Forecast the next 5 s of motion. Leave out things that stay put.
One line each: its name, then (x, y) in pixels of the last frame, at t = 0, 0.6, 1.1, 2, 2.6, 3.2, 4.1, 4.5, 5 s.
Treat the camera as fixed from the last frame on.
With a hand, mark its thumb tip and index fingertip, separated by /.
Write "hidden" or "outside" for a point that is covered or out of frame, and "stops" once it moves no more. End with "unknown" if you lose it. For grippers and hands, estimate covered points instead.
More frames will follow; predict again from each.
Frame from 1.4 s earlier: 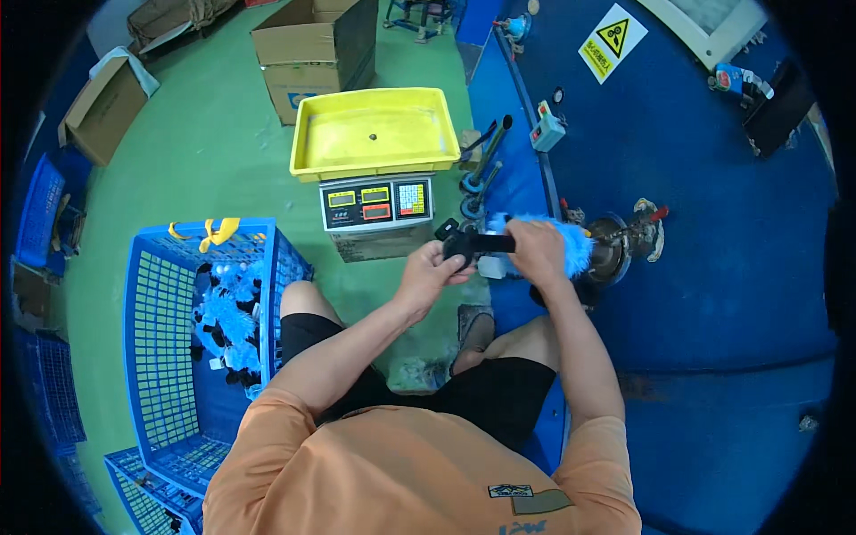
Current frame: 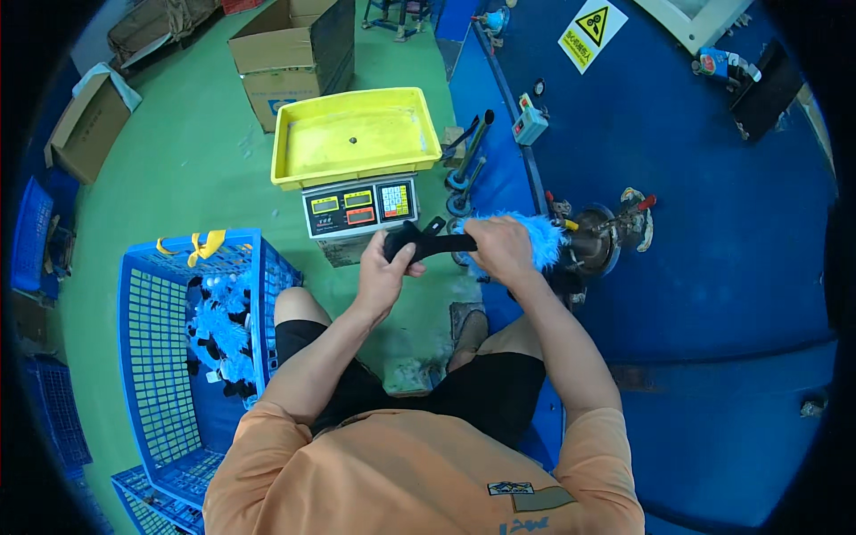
blue furry plush toy with black limbs: (522, 243) (489, 240) (476, 243) (503, 258) (519, 253) (488, 258) (492, 244) (492, 239) (484, 247)
left hand: (411, 249)/(409, 238) (357, 282)/(374, 276) (431, 250)/(428, 226) (455, 281)/(457, 257) (448, 233)/(443, 232) (384, 250)/(390, 247) (451, 231)/(442, 209) (450, 236)/(440, 224) (437, 240)/(439, 234)
right hand: (476, 247)/(477, 235) (436, 246)/(435, 235) (495, 278)/(489, 259) (484, 245)/(479, 219) (496, 243)/(493, 225) (446, 253)/(460, 234) (505, 194)/(519, 204) (479, 242)/(485, 214) (481, 238)/(486, 224)

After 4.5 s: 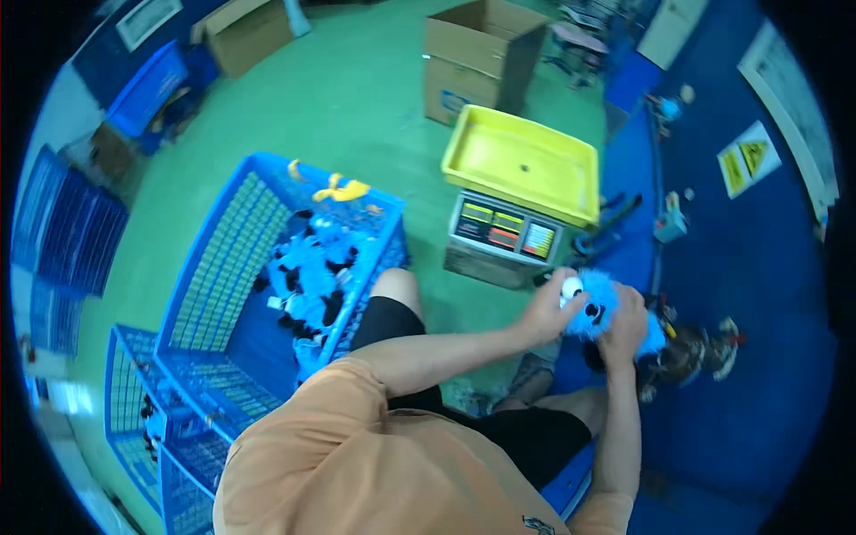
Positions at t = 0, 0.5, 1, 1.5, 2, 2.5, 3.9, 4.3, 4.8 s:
blue furry plush toy with black limbs: (606, 310) (595, 314) (590, 316) (580, 307) (575, 305) (603, 312) (580, 301) (595, 305) (590, 302)
left hand: (576, 292)/(570, 278) (563, 291)/(563, 286) (563, 305)/(563, 296) (562, 286)/(565, 269) (535, 295)/(536, 269) (574, 300)/(574, 270) (538, 309)/(533, 283) (561, 305)/(554, 278) (558, 299)/(552, 270)
right hand: (593, 308)/(608, 286) (595, 306)/(604, 295) (590, 305)/(600, 292) (584, 304)/(594, 294) (580, 275)/(589, 283) (624, 289)/(627, 302) (607, 280)/(611, 292) (618, 285)/(623, 299) (615, 280)/(619, 296)

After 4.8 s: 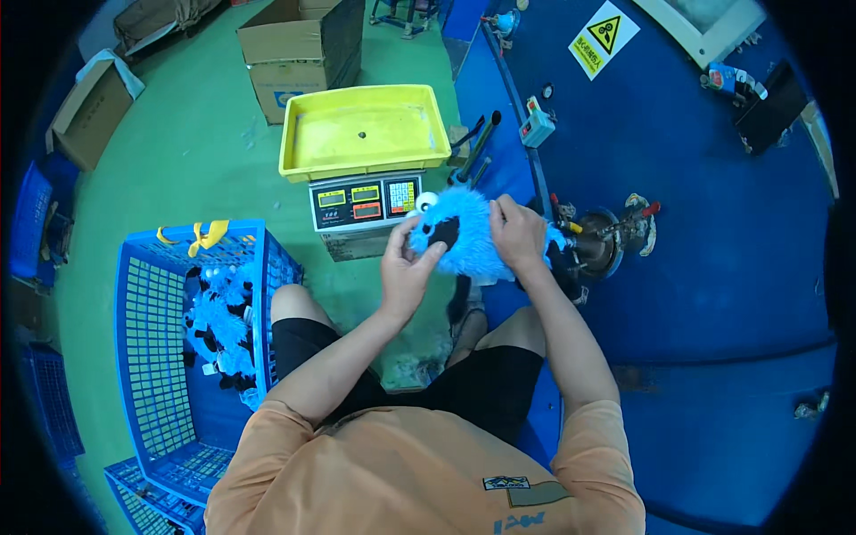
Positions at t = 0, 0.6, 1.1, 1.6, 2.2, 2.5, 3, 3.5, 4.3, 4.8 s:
blue furry plush toy with black limbs: (476, 237) (476, 239) (441, 237) (455, 230) (431, 239) (428, 228) (420, 233) (410, 229) (369, 189) (345, 128)
left hand: (440, 248)/(423, 222) (432, 259)/(420, 235) (431, 264)/(424, 244) (451, 254)/(444, 248) (444, 267)/(439, 264) (441, 255)/(434, 250) (436, 255)/(428, 250) (430, 256)/(424, 250) (365, 212)/(361, 213) (343, 139)/(353, 150)
right hand: (496, 205)/(506, 219) (501, 207)/(511, 218) (457, 201)/(471, 213) (490, 211)/(503, 219) (484, 209)/(495, 219) (485, 208)/(493, 218) (478, 207)/(486, 217) (472, 207)/(479, 215) (477, 201)/(479, 205) (479, 205)/(490, 215)

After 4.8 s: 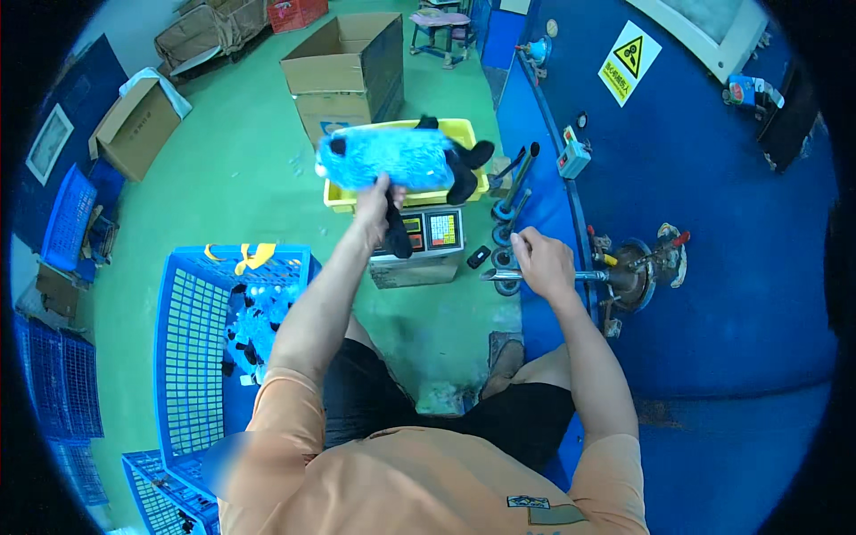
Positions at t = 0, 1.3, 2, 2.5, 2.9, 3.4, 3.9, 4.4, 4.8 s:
blue furry plush toy with black limbs: (392, 159) (403, 167) (136, 342) (184, 523) (184, 523) (184, 523) (184, 523) hidden hidden
blue furry plush toy with black limbs: hidden hidden hidden (269, 349) (272, 343) (270, 324) (299, 292) (424, 293) (510, 278)
left hand: (387, 172)/(398, 183) (390, 176)/(397, 187) (119, 390)/(118, 381) (243, 345)/(246, 346) (303, 344)/(292, 349) (274, 329)/(270, 332) (275, 300)/(277, 288) (398, 294)/(402, 286) (471, 287)/(474, 290)
right hand: (517, 239)/(528, 249) (523, 239)/(532, 247) (538, 236)/(547, 244) (545, 234)/(553, 244) (557, 245)/(557, 253) (556, 248)/(555, 255) (374, 305)/(372, 287) (454, 294)/(457, 285) (551, 283)/(556, 278)

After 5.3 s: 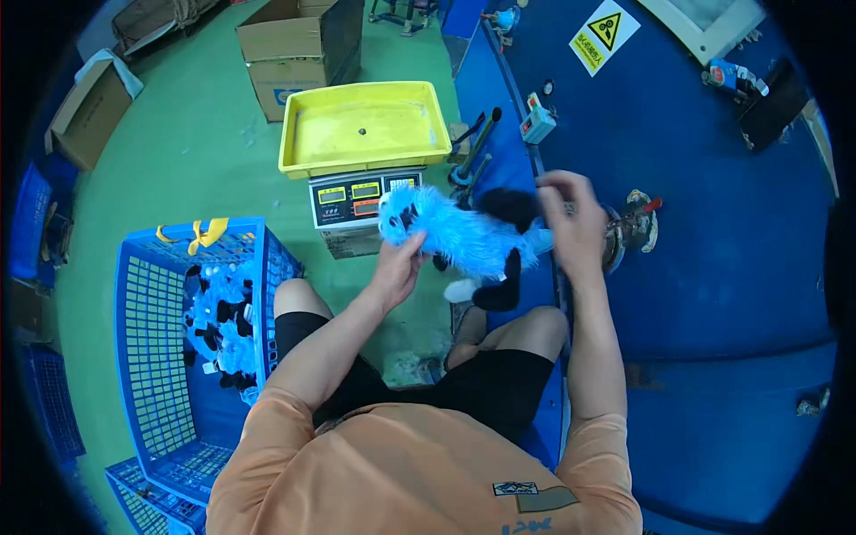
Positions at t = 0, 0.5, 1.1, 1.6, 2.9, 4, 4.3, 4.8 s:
blue furry plush toy with black limbs: (465, 235) (485, 218) (507, 210) (522, 237) (540, 241) (542, 239) stops
left hand: (422, 235)/(423, 223) (455, 206)/(456, 197) (468, 190)/(478, 184) (420, 240)/(428, 235) (445, 245)/(445, 236) (453, 260)/(451, 258) (444, 238)/(445, 231) (455, 229)/(451, 220)
right hand: (542, 201)/(547, 184) (497, 230)/(508, 207) (455, 240)/(462, 232) (481, 239)/(483, 228) (504, 240)/(503, 230) (506, 236)/(507, 231) stops

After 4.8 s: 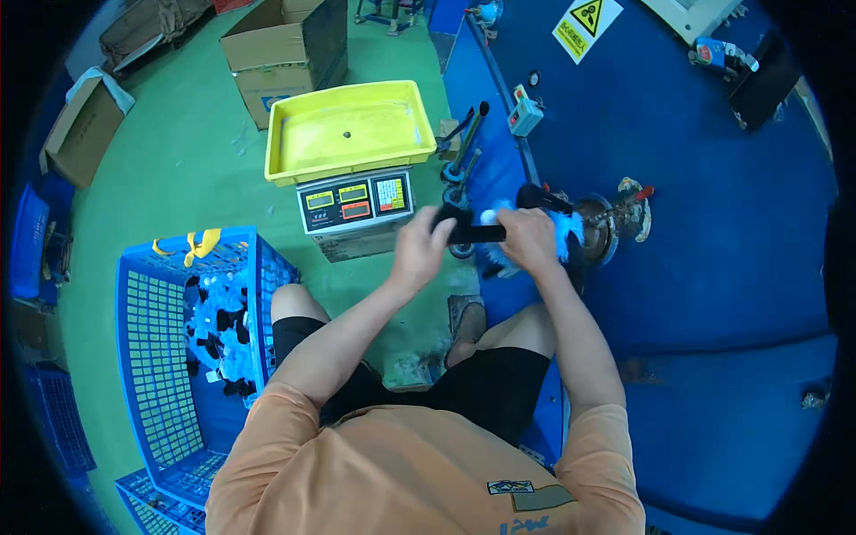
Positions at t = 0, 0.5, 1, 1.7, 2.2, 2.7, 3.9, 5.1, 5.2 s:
blue furry plush toy with black limbs: (540, 238) (536, 243) (525, 242) (527, 244) (522, 251) (501, 255) (472, 245) (528, 243) (528, 244)
left hand: (444, 231)/(441, 222) (432, 235)/(426, 232) (431, 233)/(430, 231) (434, 231)/(435, 233) (449, 233)/(449, 238) (427, 236)/(428, 238) (432, 243)/(423, 227) (447, 223)/(445, 227) (447, 223)/(445, 226)
right hand: (503, 236)/(504, 229) (499, 238)/(498, 228) (505, 273)/(515, 266) (538, 268)/(536, 262) (506, 259)/(531, 241) (476, 246)/(494, 234) (489, 290)/(479, 273) (497, 236)/(497, 223) (496, 236)/(497, 221)

